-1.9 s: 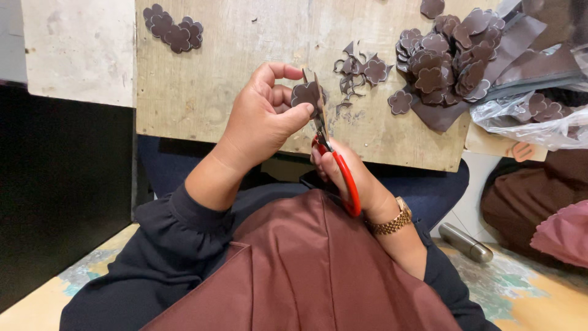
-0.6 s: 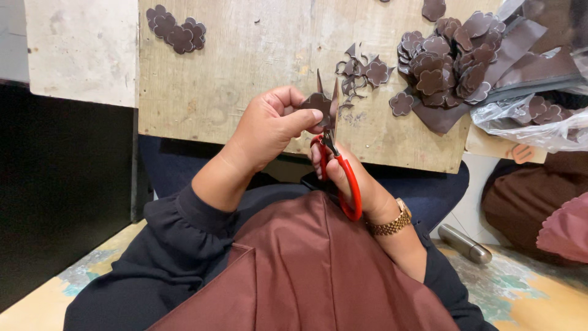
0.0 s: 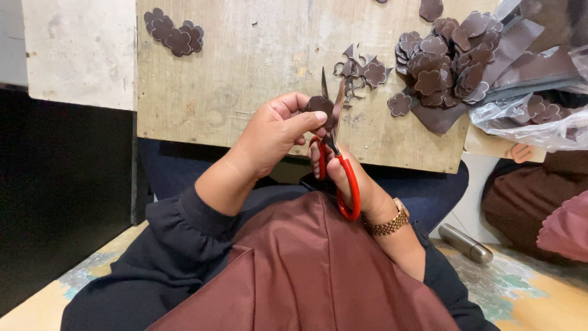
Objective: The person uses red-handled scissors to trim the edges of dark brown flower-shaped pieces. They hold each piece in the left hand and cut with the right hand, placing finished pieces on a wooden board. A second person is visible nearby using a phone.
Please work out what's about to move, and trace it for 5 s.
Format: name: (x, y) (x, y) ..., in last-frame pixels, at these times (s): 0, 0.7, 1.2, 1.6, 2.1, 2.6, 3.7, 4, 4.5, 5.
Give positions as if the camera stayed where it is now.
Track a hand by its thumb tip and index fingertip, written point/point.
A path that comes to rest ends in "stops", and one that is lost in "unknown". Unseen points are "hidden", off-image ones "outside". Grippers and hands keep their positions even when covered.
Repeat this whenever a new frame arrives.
dark brown flower-shaped piece: (319, 111) (317, 113) (317, 117) (316, 119) (315, 121) (313, 113) (306, 110) stops
left hand: (320, 114)/(321, 116) (318, 115)/(321, 116) (319, 116)/(320, 113) (317, 116)/(316, 111) (316, 115)/(320, 116) (314, 106)/(314, 104) (312, 111)/(311, 105) (312, 112)/(313, 105) (312, 111)/(313, 104) (307, 110)/(310, 104)
right hand: (336, 163)/(312, 162) (335, 160)/(312, 157) (334, 161)/(312, 160) (329, 155)/(317, 163) (333, 165)/(314, 164) (328, 145)/(321, 161) (327, 160)/(309, 162) stops

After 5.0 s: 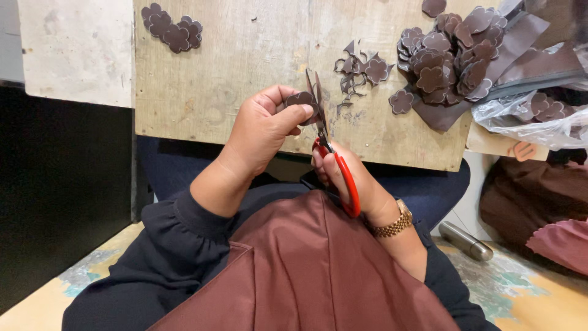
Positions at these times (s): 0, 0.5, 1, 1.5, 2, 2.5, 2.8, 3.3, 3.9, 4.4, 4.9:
left hand: (307, 107)/(310, 101) (305, 113)/(303, 112) (305, 113)/(304, 113) (308, 107)/(317, 105) (310, 109)/(317, 112) (307, 108)/(313, 111) (308, 107)/(314, 111) (308, 108)/(313, 114) stops

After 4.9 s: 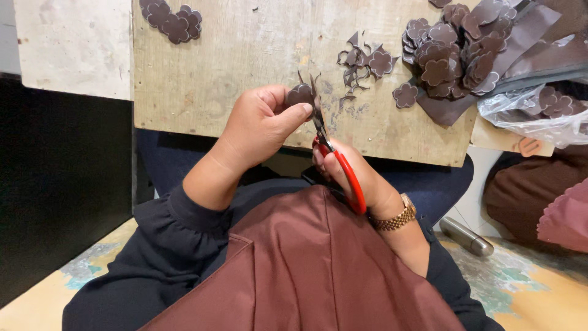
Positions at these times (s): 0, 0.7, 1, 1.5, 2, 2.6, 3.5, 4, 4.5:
dark brown flower-shaped piece: (300, 98) (301, 100) (301, 100) (303, 102) (304, 102) (311, 109) (310, 109) (314, 111) (316, 115)
right hand: (328, 159)/(322, 166) (325, 162)/(315, 160) (326, 160)/(319, 165) (325, 162)/(310, 158) (324, 160)/(312, 160) (333, 159)/(304, 145) (332, 163)/(307, 148) (333, 163)/(310, 159) (338, 159)/(309, 159)

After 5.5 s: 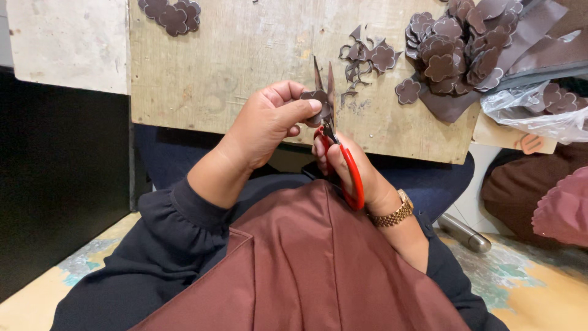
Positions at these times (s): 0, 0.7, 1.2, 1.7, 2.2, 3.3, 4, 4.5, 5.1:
dark brown flower-shaped piece: (315, 107) (318, 106) (311, 107) (305, 104) (296, 101) (299, 101) (300, 100) (295, 93) (304, 96)
left hand: (315, 104)/(315, 103) (316, 102)/(315, 104) (312, 102)/(312, 100) (307, 97)/(307, 99) (302, 99)/(303, 96) (305, 101)/(303, 102) (304, 100)/(305, 101) (302, 100)/(307, 90) (307, 104)/(303, 92)
right hand: (334, 147)/(318, 154) (332, 144)/(323, 155) (331, 141)/(324, 157) (327, 142)/(324, 161) (329, 146)/(318, 153) (323, 151)/(314, 156) (327, 146)/(319, 160) (324, 149)/(317, 156) (323, 156)/(308, 154)

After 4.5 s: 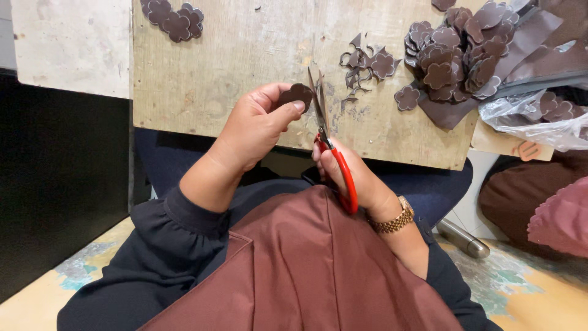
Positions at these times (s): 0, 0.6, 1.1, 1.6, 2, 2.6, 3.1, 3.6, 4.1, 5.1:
dark brown flower-shaped piece: (296, 98) (304, 101) (305, 100) (307, 97) (306, 98) (310, 103) (307, 102) (309, 103) (307, 104) (307, 107)
left hand: (302, 105)/(308, 96) (307, 109)/(304, 98) (309, 107)/(305, 97) (310, 105)/(305, 96) (310, 106)/(306, 96) (313, 112)/(307, 103) (311, 112)/(305, 103) (312, 114)/(306, 103) (309, 113)/(305, 102) (308, 116)/(303, 102)
right hand: (324, 154)/(317, 161) (323, 161)/(307, 159) (324, 161)/(308, 159) (326, 152)/(315, 163) (326, 153)/(317, 164) (326, 158)/(311, 156) (328, 156)/(317, 163) (326, 160)/(313, 158) (326, 158)/(316, 163) (325, 168)/(311, 158)

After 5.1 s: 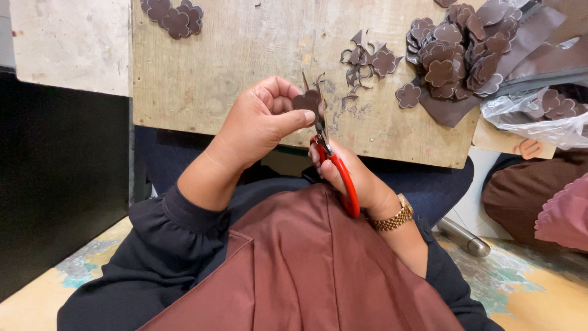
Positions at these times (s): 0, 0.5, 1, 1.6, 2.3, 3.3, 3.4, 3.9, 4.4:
dark brown flower-shaped piece: (308, 105) (314, 110) (315, 112) (314, 111) (315, 115) (315, 115) (318, 115) (313, 115) (309, 116)
left hand: (308, 114)/(303, 100) (314, 114)/(308, 109) (314, 115)/(311, 115) (316, 113)/(316, 108) stops

